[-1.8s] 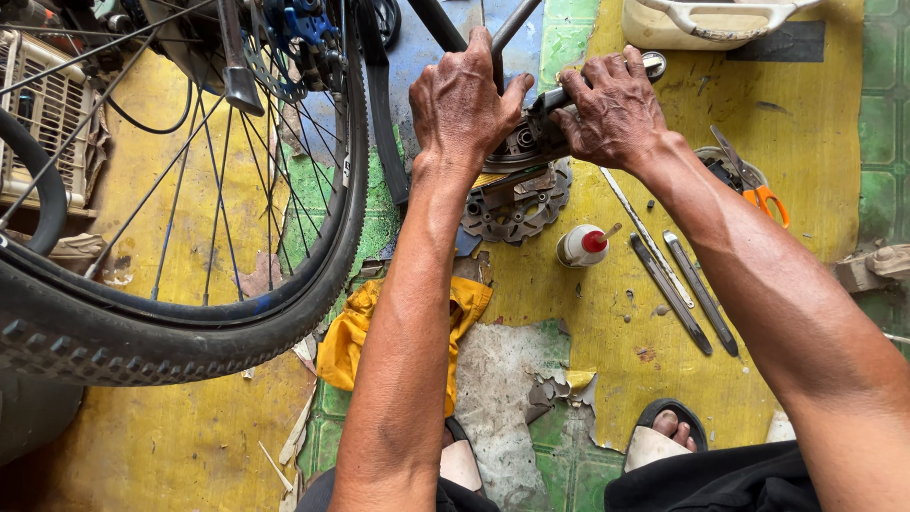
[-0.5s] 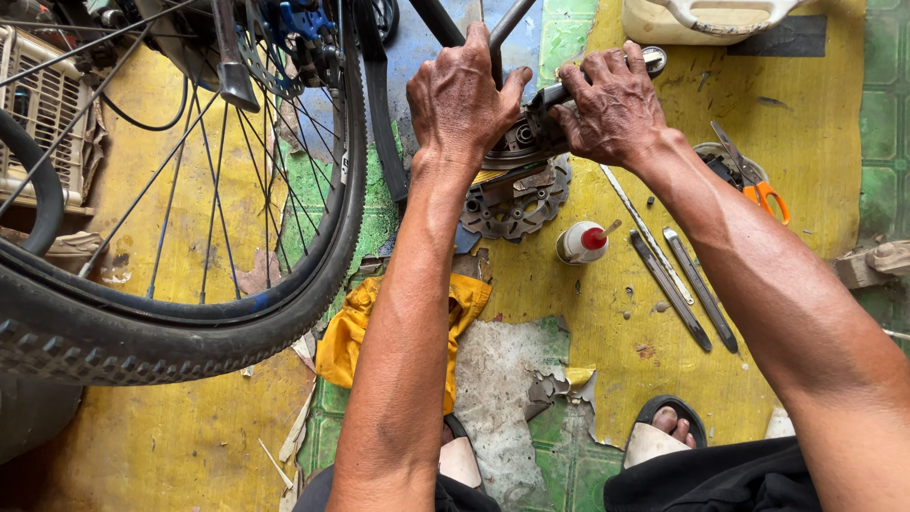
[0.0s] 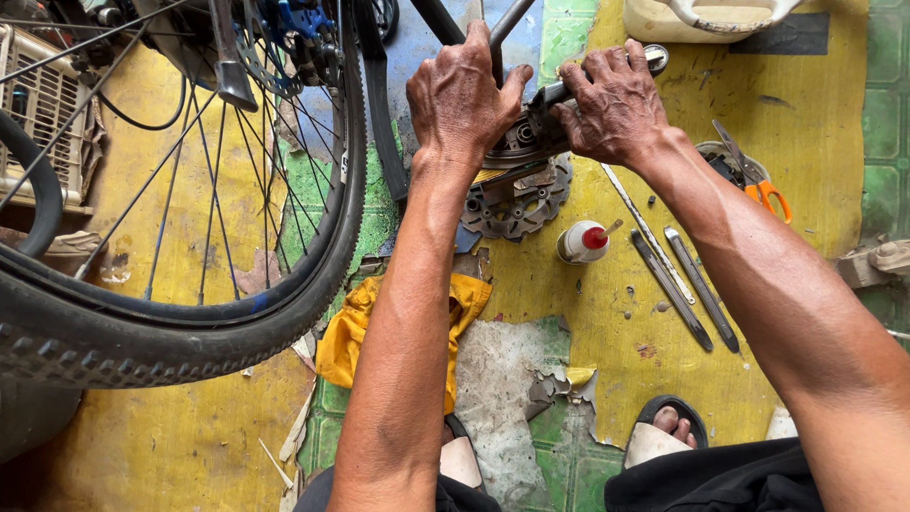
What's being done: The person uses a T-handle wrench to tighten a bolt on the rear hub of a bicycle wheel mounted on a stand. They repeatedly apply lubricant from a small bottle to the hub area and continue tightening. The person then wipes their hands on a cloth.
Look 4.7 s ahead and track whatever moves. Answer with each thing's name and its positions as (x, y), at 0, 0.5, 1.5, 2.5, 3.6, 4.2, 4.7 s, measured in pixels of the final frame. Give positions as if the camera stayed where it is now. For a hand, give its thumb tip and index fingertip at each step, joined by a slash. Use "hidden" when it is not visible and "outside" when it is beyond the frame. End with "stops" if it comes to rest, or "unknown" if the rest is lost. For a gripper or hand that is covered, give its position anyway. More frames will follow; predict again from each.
left hand: (526, 68)/(483, 55) (526, 69)/(482, 51) (515, 62)/(480, 45) (508, 59)/(481, 49) (515, 60)/(495, 63) (520, 56)/(499, 60) (519, 53)/(500, 58)
right hand: (555, 113)/(564, 66) (555, 113)/(564, 65) (555, 113)/(564, 66) (557, 111)/(560, 60) (559, 258)/(567, 224) (573, 221)/(589, 236) (584, 241)/(592, 231)

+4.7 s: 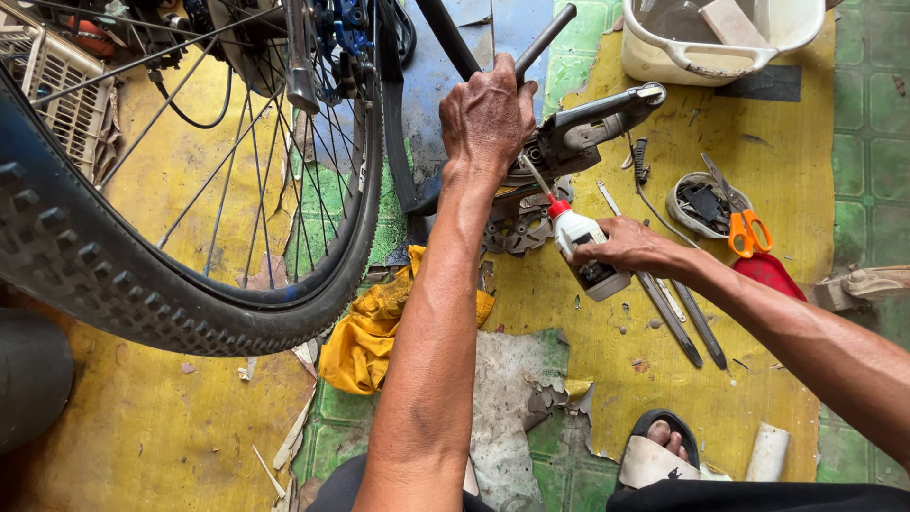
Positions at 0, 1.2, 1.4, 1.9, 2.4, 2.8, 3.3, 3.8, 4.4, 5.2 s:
small white lubricant bottle with red cap: (587, 252) (581, 286) stops
dark metal T-handle wrench: (526, 61) (521, 64) (523, 59) (508, 64) (518, 64) (494, 90) stops
left hand: (528, 84)/(510, 87) (527, 81)/(505, 97) (522, 74)/(499, 95) (504, 83)/(484, 90) (515, 79)/(488, 84) (635, 31)/outside outside outside unknown
right hand: (580, 261)/(587, 253) (638, 246)/(625, 223) (698, 228)/(693, 200) outside outside outside outside outside outside outside

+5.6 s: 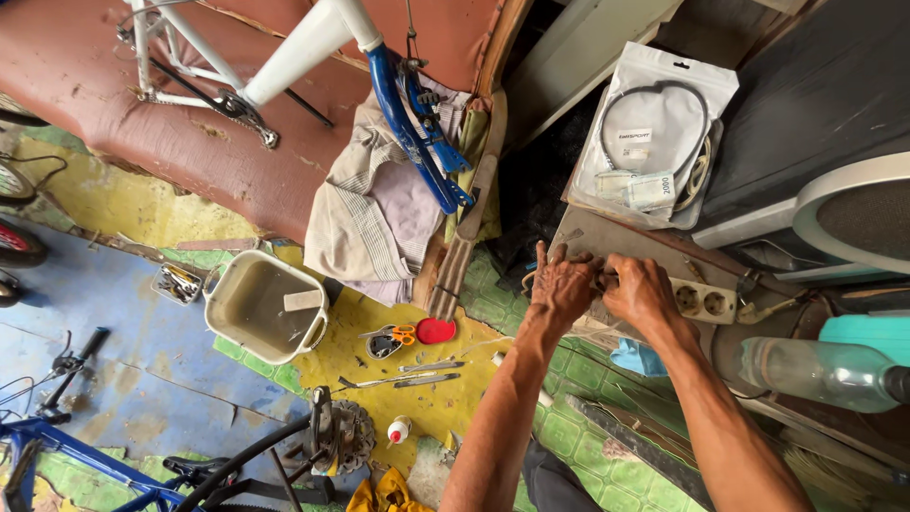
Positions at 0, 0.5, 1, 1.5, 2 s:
cream electrical plug with cord: (604, 280) (608, 277) (611, 280) (618, 263) (534, 270)
left hand: (597, 286)/(606, 257) (598, 288)/(606, 259) (597, 285)/(607, 255) (600, 292)/(602, 256) (513, 341)/(504, 303)
right hand: (614, 286)/(611, 269) (620, 284)/(613, 268) (619, 286)/(617, 272) (633, 259)/(635, 259) (546, 277)/(548, 269)

